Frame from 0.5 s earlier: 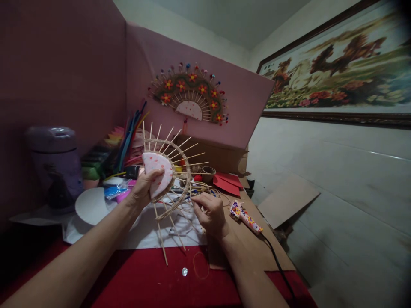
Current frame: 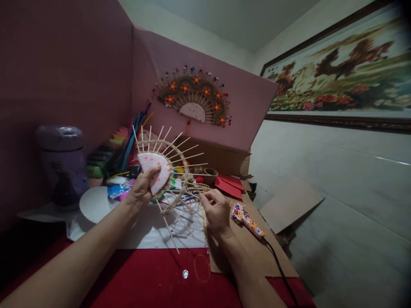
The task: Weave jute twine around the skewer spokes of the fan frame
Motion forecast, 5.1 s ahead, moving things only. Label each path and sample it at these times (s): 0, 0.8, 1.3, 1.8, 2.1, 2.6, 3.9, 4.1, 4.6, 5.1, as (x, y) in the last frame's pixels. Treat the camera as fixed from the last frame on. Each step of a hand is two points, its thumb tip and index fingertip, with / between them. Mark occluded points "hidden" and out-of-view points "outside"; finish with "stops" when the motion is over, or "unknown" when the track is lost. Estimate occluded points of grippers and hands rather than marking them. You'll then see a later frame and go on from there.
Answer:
skewer fan frame with pink dotted base: (162, 169) (169, 173) (168, 171) (167, 170) (166, 169) (166, 169) (170, 173) (169, 172) (173, 175) (179, 179)
jute twine: (198, 193) (191, 198) (190, 199) (190, 199) (192, 198) (193, 198) (193, 199) (197, 198) (196, 196) (195, 203)
left hand: (161, 170)/(162, 166) (167, 172)/(167, 164) (166, 171)/(164, 163) (165, 168)/(164, 163) (162, 167)/(161, 162) (164, 167)/(162, 161) (166, 170)/(163, 163) (163, 169)/(158, 161) (165, 171)/(170, 166) (171, 174)/(178, 171)
right hand: (201, 194)/(200, 201) (194, 204)/(193, 206) (192, 203)/(191, 203) (193, 202)/(190, 202) (196, 200)/(193, 199) (195, 198)/(191, 199) (194, 204)/(190, 203) (201, 200)/(197, 204) (200, 195)/(197, 202) (195, 203)/(191, 203)

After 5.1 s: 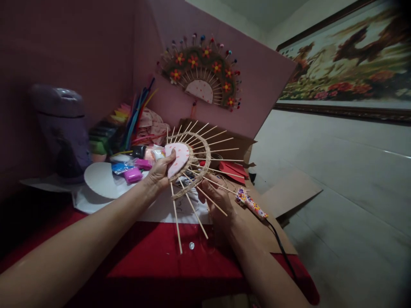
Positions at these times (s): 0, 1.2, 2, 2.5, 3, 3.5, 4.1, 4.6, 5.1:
skewer fan frame with pink dotted base: (184, 159) (184, 158) (176, 153) (175, 153) (176, 151) (176, 151) (179, 156) stops
floral hot glue gun: (249, 203) (249, 203) (249, 203) (249, 203) (249, 203) (249, 203) (246, 198) (244, 199) (255, 190)
jute twine: (200, 182) (199, 186) (217, 178) stops
left hand: (176, 153)/(183, 151) (177, 152)/(184, 150) (167, 146)/(174, 143) (167, 149)/(172, 144) (168, 148)/(174, 144) (170, 148)/(175, 143) (174, 156)/(179, 151) (176, 159)/(178, 150) (174, 155)/(178, 151)
right hand: (203, 180)/(198, 180) (203, 183)/(196, 187) (238, 166)/(236, 173) unknown

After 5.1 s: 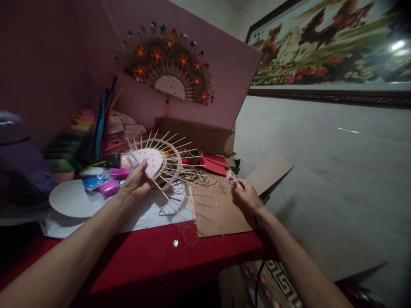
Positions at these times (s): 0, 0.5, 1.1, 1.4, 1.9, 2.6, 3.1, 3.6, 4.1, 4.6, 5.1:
skewer fan frame with pink dotted base: (155, 161) (155, 157) (157, 157) (151, 153) stops
floral hot glue gun: (233, 181) (225, 190) (213, 191) (211, 190) (212, 184) (217, 182) (212, 181) stops
left hand: (150, 162)/(154, 157) (160, 165)/(164, 159) (167, 174)/(170, 161) (166, 168)/(173, 165) (170, 173)/(176, 168) (170, 175)/(170, 176) (170, 175)/(167, 177) (170, 175)/(170, 175) (170, 176)/(172, 174) (170, 175)/(176, 172) (169, 175)/(177, 169)
right hand: (232, 184)/(232, 181) (215, 201)/(216, 212) (204, 200)/(212, 219) (202, 198)/(210, 217) (202, 191)/(206, 202) (208, 188)/(214, 201) (202, 187)/(207, 199) (202, 187)/(208, 198) (202, 188)/(207, 199) stops

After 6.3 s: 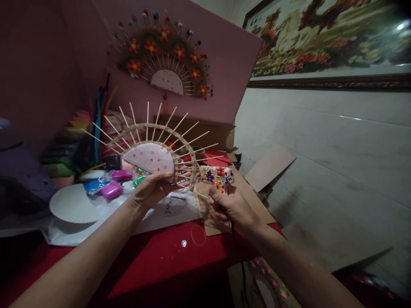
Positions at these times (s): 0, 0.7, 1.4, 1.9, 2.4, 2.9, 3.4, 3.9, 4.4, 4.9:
left hand: (172, 175)/(178, 168) (173, 175)/(182, 167) (173, 175)/(180, 167) (172, 175)/(180, 167) (172, 175)/(178, 167) (172, 175)/(180, 164) stops
right hand: (208, 187)/(216, 201) (208, 187)/(217, 199) (209, 186)/(216, 199) (214, 185)/(210, 193) (214, 185)/(212, 194) (211, 184)/(212, 195) (210, 185)/(212, 195) (210, 185)/(213, 196) (211, 185)/(211, 194) (217, 183)/(212, 190)

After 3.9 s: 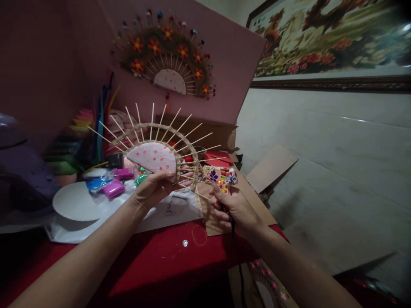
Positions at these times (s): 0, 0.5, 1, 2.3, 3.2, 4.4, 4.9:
skewer fan frame with pink dotted base: (155, 152) (156, 153) (156, 152) (157, 150) (160, 151) (164, 152) (163, 152)
floral hot glue gun: (222, 179) (224, 180) (226, 176) (219, 203) stops
jute twine: (197, 190) (197, 190) (197, 190) (207, 173) (205, 173) (202, 178) (203, 178)
left hand: (175, 175)/(183, 159) (174, 175)/(183, 160) (174, 174)/(183, 161) (173, 174)/(180, 166) (177, 177)/(186, 171) stops
right hand: (213, 185)/(215, 196) (214, 186)/(213, 194) (219, 184)/(214, 190) (213, 175)/(212, 177) (210, 172)/(211, 182) (207, 178)/(204, 183) (206, 179)/(203, 184)

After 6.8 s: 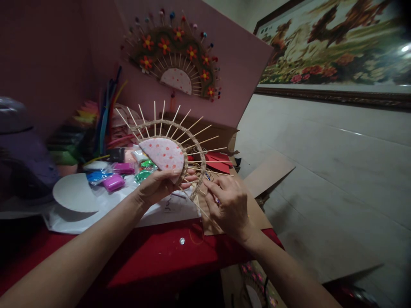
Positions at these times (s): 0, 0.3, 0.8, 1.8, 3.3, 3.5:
left hand: (180, 173)/(190, 170) (178, 172)/(187, 167) (179, 172)/(188, 167) (176, 169)/(186, 164) (173, 169)/(183, 166) (173, 168)/(183, 166)
right hand: (209, 190)/(203, 183) (210, 191)/(204, 183) (208, 191)/(203, 186) (200, 197)/(200, 177) (210, 186)/(206, 172) (211, 184)/(207, 173)

